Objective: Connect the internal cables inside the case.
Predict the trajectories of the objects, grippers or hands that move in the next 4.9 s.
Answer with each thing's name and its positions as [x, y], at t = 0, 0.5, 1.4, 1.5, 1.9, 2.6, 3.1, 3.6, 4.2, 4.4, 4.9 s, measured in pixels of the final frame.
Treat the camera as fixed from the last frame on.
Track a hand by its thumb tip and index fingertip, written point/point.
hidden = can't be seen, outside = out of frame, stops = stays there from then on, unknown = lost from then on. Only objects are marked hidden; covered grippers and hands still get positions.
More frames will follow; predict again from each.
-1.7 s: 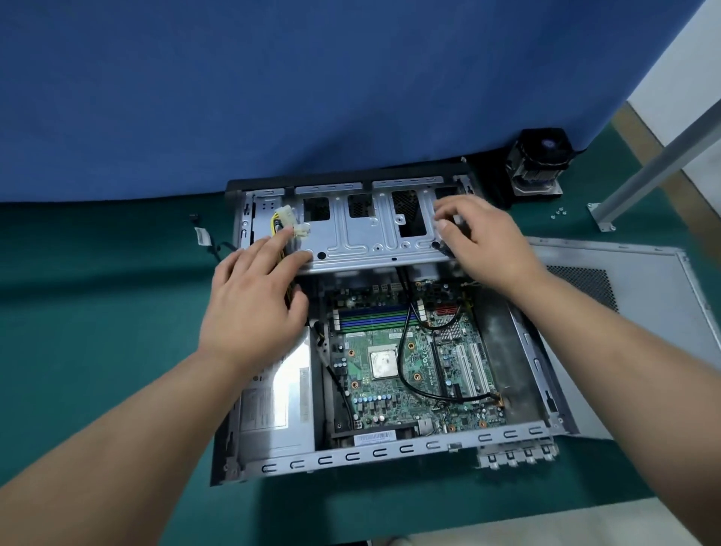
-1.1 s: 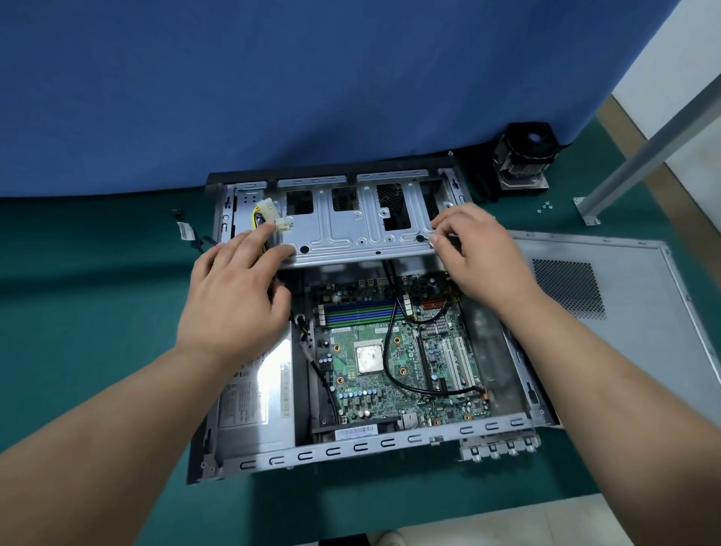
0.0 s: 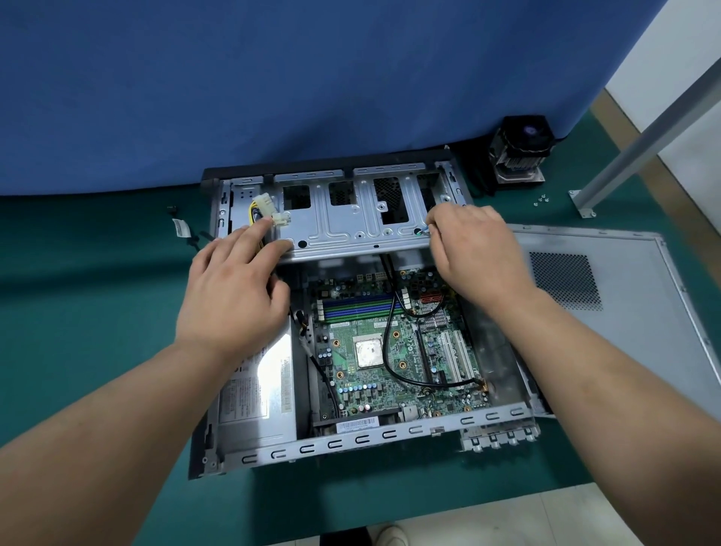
thin black cable with green plug: [428, 232] [427, 229] [327, 290] [324, 287] [314, 284] [315, 283] [318, 286] hidden hidden hidden hidden
yellow-black cable with small white plug: [278, 220] [278, 220] [278, 220] [278, 220] [278, 220] [278, 220] [278, 220] [278, 220] [271, 228] [281, 234] [275, 255]
left hand: [275, 280]/[285, 246] [275, 280]/[286, 246] [275, 279]/[286, 247] [274, 279]/[285, 246] [273, 279]/[284, 245] [271, 278]/[284, 244] [271, 279]/[283, 240] [266, 262]/[251, 233] [256, 270]/[250, 242] [252, 274]/[250, 246] [244, 277]/[250, 258]
right hand: [441, 228]/[439, 230] [442, 224]/[436, 223] [329, 294]/[336, 295] [326, 289]/[330, 287] [324, 285]/[313, 279] [324, 289]/[315, 286] [319, 290]/[316, 283] [313, 261]/[310, 265] [288, 222]/[289, 214] [306, 225]/[310, 219] [298, 262]/[298, 251]

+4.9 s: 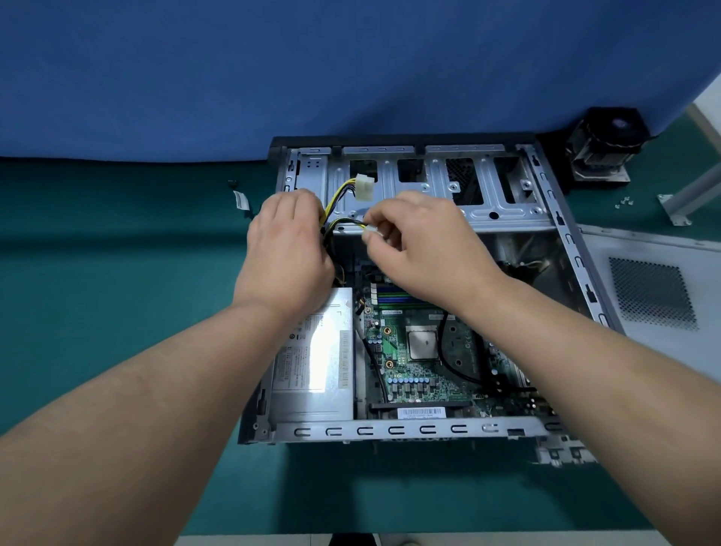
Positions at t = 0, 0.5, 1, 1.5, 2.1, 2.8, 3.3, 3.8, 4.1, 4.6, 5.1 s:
yellow-black cable with small white plug: [344, 222] [367, 246] [419, 299] [405, 282] [406, 276] [405, 276] [402, 277] [402, 281] [402, 279] [402, 279] [420, 296]
yellow-black cable with large white plug: [336, 196] [337, 194] [362, 205] [363, 210] [363, 210] [361, 209] [363, 208] [362, 208] [362, 209] [374, 221] [392, 239]
left hand: [308, 244]/[315, 225] [301, 241]/[312, 225] [314, 235]/[333, 223] [318, 232]/[334, 221] [317, 230]/[333, 222] [318, 230]/[331, 220] [319, 230]/[332, 220] [318, 231]/[332, 221] [318, 232]/[332, 221] [330, 237]/[345, 225] [340, 239]/[358, 229]
right hand: [368, 231]/[367, 221] [398, 252]/[401, 246] [472, 297]/[473, 298] [441, 270]/[430, 264] [447, 265]/[442, 258] [439, 263]/[416, 249] [434, 259]/[417, 248] [435, 263]/[413, 253] [435, 263]/[419, 252] [434, 272]/[425, 266] [410, 255]/[441, 234]

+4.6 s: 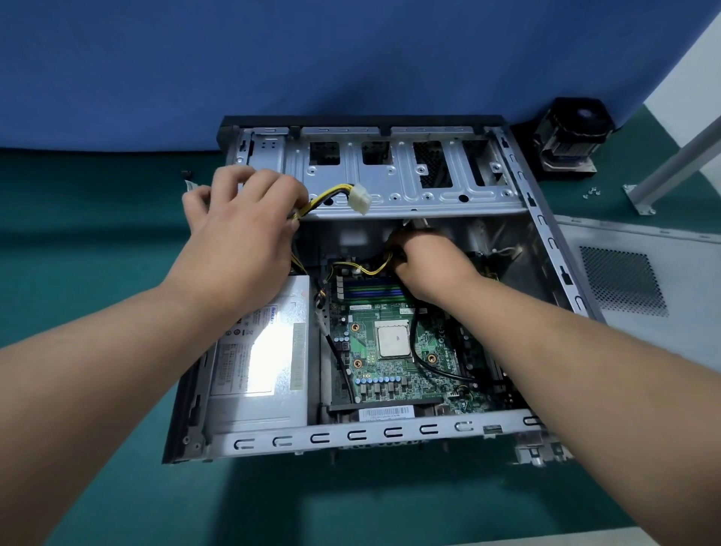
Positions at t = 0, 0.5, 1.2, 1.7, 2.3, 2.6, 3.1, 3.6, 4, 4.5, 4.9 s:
yellow-black cable with large white plug: [324, 196] [342, 212] [386, 292] [380, 281] [383, 273] [381, 270] [380, 270] [379, 276] [379, 284] [386, 278] [386, 278]
left hand: [282, 222]/[298, 208] [293, 223]/[312, 212] [312, 224]/[321, 207] [308, 221]/[319, 206] [308, 221]/[318, 209] [306, 221]/[318, 207] [307, 223]/[318, 207] [306, 224]/[315, 205] [305, 225]/[314, 209] [300, 229]/[315, 212] [295, 228]/[308, 212]
right hand: [401, 263]/[392, 258] [366, 234]/[400, 212] [437, 298]/[437, 299] [432, 275]/[423, 272] [444, 253]/[427, 247] [430, 251]/[418, 244] [431, 251]/[411, 239] [437, 263]/[421, 259] [446, 269]/[420, 263] [459, 286]/[417, 252] [473, 282]/[476, 295]

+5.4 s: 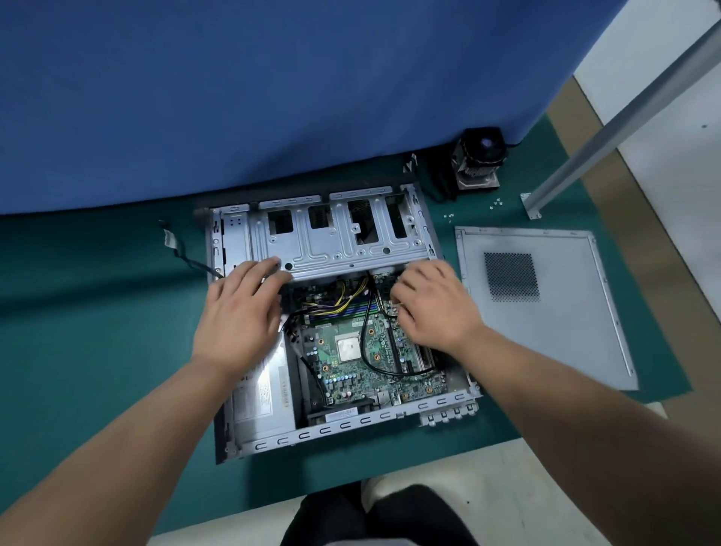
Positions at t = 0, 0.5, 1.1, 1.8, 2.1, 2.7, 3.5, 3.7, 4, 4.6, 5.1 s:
black SATA power cable with white tag: [428, 178] [428, 178] [428, 178] [428, 178] [428, 178] [414, 180] [478, 121] [418, 210] [385, 263] [396, 246] [360, 204]
left hand: [274, 299]/[285, 276] [275, 284]/[325, 231] [287, 298]/[327, 242] [346, 205]/[334, 186] [343, 208]/[330, 192] [342, 210]/[328, 194] [373, 195]/[366, 180] [384, 214]/[400, 227] [342, 269]/[340, 279] [284, 261]/[289, 279] [251, 221]/[269, 211]
right hand: [406, 305]/[402, 294] [433, 288]/[437, 247] [441, 304]/[438, 267] [445, 221]/[442, 219] [417, 189]/[429, 182] [426, 201]/[425, 200] [467, 152]/[473, 147] [420, 222]/[423, 221] [418, 269]/[413, 274] [518, 252]/[510, 251] [482, 231]/[474, 235]

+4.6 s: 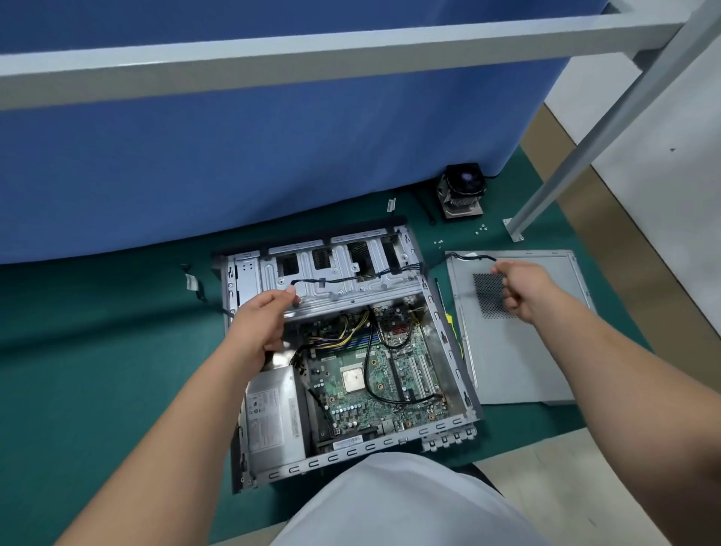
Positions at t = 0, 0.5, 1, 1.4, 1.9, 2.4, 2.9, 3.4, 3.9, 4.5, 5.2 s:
black SATA power cable with white tag: [389, 271] [355, 238] [349, 192] [343, 211] [353, 216] [351, 236] [352, 246] [335, 273] [342, 271] [328, 266] [327, 261]
left hand: [291, 289]/[296, 305] [262, 256]/[277, 247] [285, 217]/[288, 207] [289, 191]/[295, 184] [279, 195]/[285, 215] [360, 272]/[364, 279] [372, 296]/[367, 294] [332, 324]/[336, 315] [299, 337]/[295, 309] stops
right hand: [499, 272]/[492, 272] [464, 255]/[458, 259] [407, 262]/[389, 241] [389, 265]/[381, 251] [380, 281]/[369, 271] [367, 300]/[359, 291] [365, 327]/[363, 324] [363, 367]/[361, 368] [368, 336]/[371, 340] [361, 316]/[358, 317] [361, 316]/[357, 311]

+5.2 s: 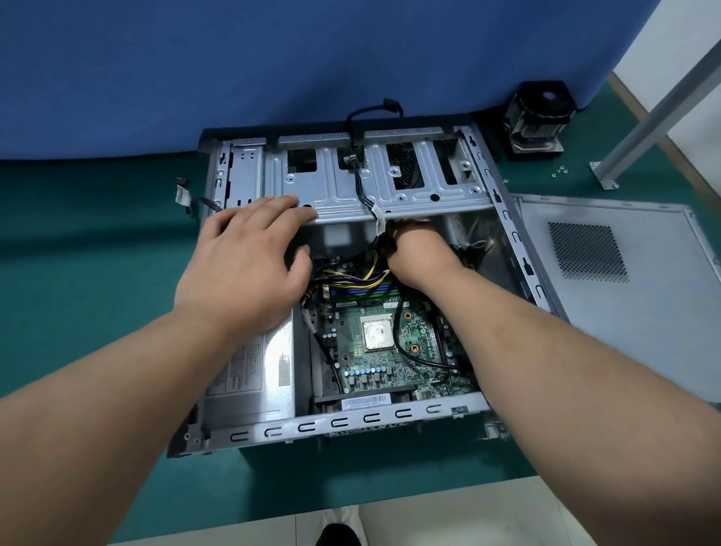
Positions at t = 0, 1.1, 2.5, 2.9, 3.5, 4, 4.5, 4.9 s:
black SATA power cable with white tag: [357, 177] [356, 178] [361, 180] [359, 176] [359, 176] [359, 176] [352, 201] [356, 181]
left hand: [301, 247]/[308, 210] [301, 247]/[308, 211] [299, 247]/[309, 211] [299, 249]/[308, 213] [299, 254]/[306, 215] [313, 240]/[312, 216] [384, 93]/[374, 119] [377, 72]/[387, 88]
right hand: [396, 252]/[391, 248] [398, 252]/[392, 249] [397, 252]/[389, 250] [402, 251]/[399, 252] [441, 183]/[448, 158] [441, 176]/[445, 147] [439, 184]/[445, 150] [437, 185]/[443, 151]

